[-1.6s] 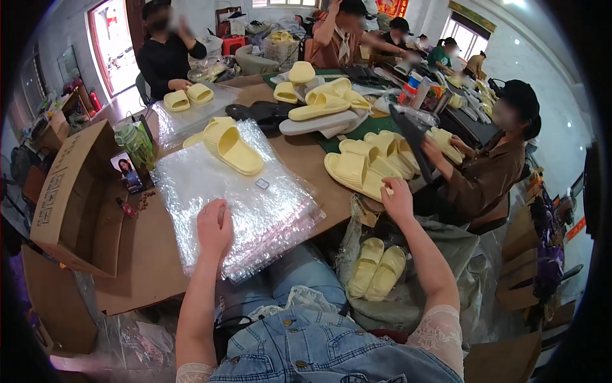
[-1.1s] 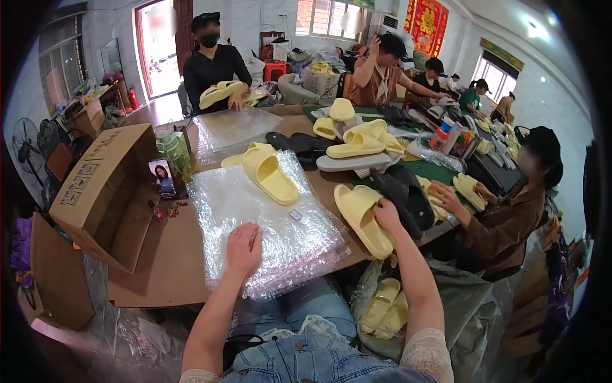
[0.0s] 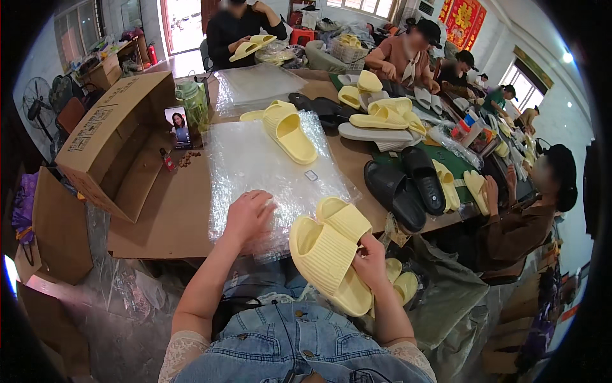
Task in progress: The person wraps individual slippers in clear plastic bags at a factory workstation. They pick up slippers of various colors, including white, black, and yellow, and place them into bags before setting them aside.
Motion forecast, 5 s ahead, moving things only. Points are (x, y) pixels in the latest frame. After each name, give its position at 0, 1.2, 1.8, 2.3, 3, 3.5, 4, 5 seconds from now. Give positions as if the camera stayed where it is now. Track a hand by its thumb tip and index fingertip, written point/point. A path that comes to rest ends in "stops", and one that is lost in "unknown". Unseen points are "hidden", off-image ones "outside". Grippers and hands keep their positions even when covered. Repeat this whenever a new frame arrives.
pair of yellow slippers: (335, 255) (348, 250) (333, 243) (300, 208) (304, 179) (307, 186) (308, 186) (327, 195)
clear plastic bag: (279, 187) (278, 188) (278, 188) (288, 198) (306, 198) (306, 206) (308, 205) (319, 210)
left hand: (273, 211)/(271, 199) (283, 227)/(283, 209) (298, 214)/(297, 211) (312, 241)/(314, 235) (316, 275)/(318, 274) (285, 212)/(288, 186) (277, 210)/(279, 183) (276, 210)/(276, 187)
right hand: (346, 247)/(348, 238) (359, 242)/(360, 234) (335, 238)/(341, 234) (301, 205)/(310, 202) (307, 187)/(316, 176) (300, 182)/(312, 176) (292, 190)/(310, 179) (317, 194)/(322, 201)

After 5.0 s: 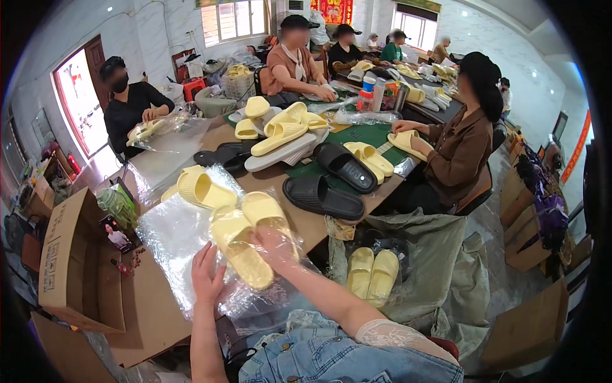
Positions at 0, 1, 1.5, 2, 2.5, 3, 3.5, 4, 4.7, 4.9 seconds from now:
pair of yellow slippers: (253, 236) (388, 265) (387, 261) (373, 265) stops
pair of black slippers: (333, 183) (333, 183) (333, 183) (329, 184) (323, 186) (310, 206) (314, 210) (335, 228) (275, 278) (246, 271)
clear plastic bag: (258, 249) (390, 263) (387, 262) (366, 270) stops
clear plastic bag: (182, 239) (182, 239) (182, 239) (182, 239) (182, 239) (182, 239) (182, 239) (216, 247) (210, 254) (212, 254)
left hand: (225, 267)/(215, 248) (224, 264)/(221, 255) (224, 265)/(221, 256) (224, 264)/(221, 255) (223, 266)/(222, 258) (224, 264)/(222, 256) (246, 276)/(228, 252) (221, 273)/(218, 267) (236, 263)/(234, 259) (244, 265)/(243, 260)
right hand: (252, 236)/(261, 239) (388, 264)/(392, 264) (378, 274)/(381, 273) (334, 191)/(343, 175) (320, 176)/(323, 175) (302, 199)/(312, 190) (308, 203)/(316, 200) (336, 226)/(344, 225) (271, 277)/(279, 268) (245, 266)/(254, 259)

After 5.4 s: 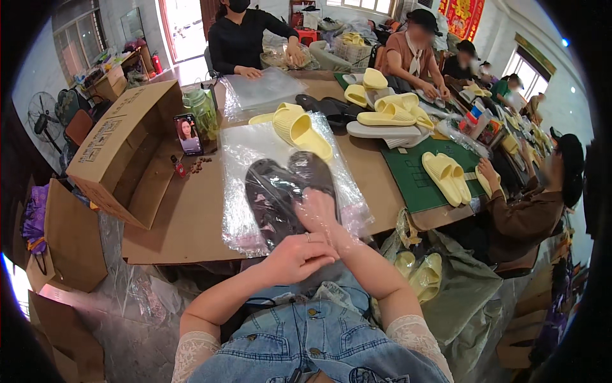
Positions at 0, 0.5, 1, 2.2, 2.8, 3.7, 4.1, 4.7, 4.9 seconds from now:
pair of black slippers: (292, 196) (313, 197) (320, 199) (421, 285) (424, 272) stops
pair of yellow slippers: (447, 178) (447, 178) (447, 178) (447, 178) (447, 178) (416, 187) (414, 185) (396, 194) (398, 204)
clear plastic bag: (298, 206) (317, 211) (323, 209) (423, 282) (425, 271) stops
left hand: (330, 261)/(334, 255) (321, 240)/(322, 216) (291, 214)/(289, 185) (277, 198)/(279, 194) (274, 199)/(276, 194) (278, 202)/(280, 195) (281, 203)/(281, 195) (293, 218)/(289, 199) (296, 221)/(294, 201)
right hand: (296, 199)/(306, 201) (307, 190)/(323, 184) (312, 192)/(323, 184) (419, 284)/(422, 289) (412, 287)/(415, 287) (395, 172)/(398, 163) (413, 185)/(422, 184) (398, 190)/(404, 197) (401, 202)/(405, 210)

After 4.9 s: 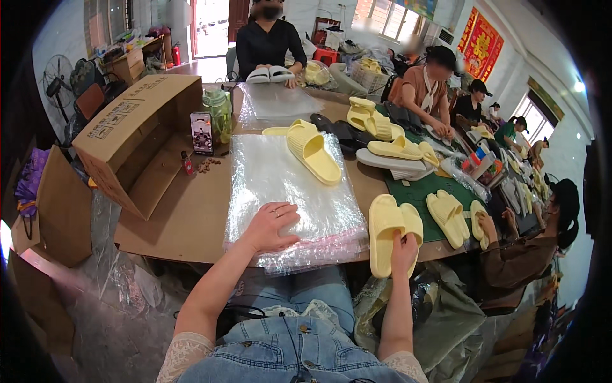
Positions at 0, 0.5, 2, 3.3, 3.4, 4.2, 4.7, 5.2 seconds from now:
pair of yellow slippers: (395, 235) (382, 249) (313, 217) (321, 204) stops
clear plastic bag: (295, 201) (290, 202) (304, 214) (307, 217) stops
left hand: (295, 237)/(297, 218) (290, 223)/(289, 219) (314, 249)/(314, 244) (289, 219)/(293, 196) stops
right hand: (398, 232)/(401, 240) (387, 252)/(391, 246) (315, 224)/(326, 227) (305, 204)/(308, 198) (306, 206)/(308, 198) (305, 201)/(315, 199) stops

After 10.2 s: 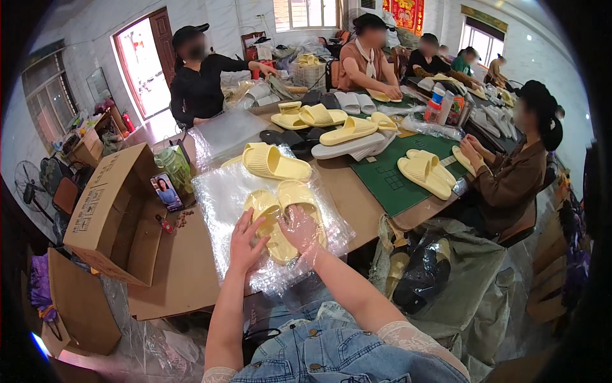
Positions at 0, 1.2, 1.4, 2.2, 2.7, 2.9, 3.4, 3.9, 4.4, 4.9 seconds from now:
pair of yellow slippers: (285, 218) (284, 218) (284, 217) (285, 221) (281, 219) (297, 226) (452, 228) (403, 265) (392, 264) (392, 264)
clear plastic bag: (290, 231) (289, 230) (289, 230) (292, 237) (288, 233) (299, 238) (453, 241) (403, 270) (391, 269) (391, 269)
right hand: (281, 216)/(288, 212) (280, 217)/(288, 211) (278, 226)/(284, 211) (324, 224)/(327, 219) (281, 213)/(291, 213) (301, 222)/(309, 221) (457, 227)/(465, 228) (396, 260)/(396, 256) (434, 226)/(433, 225) (365, 183)/(364, 178)

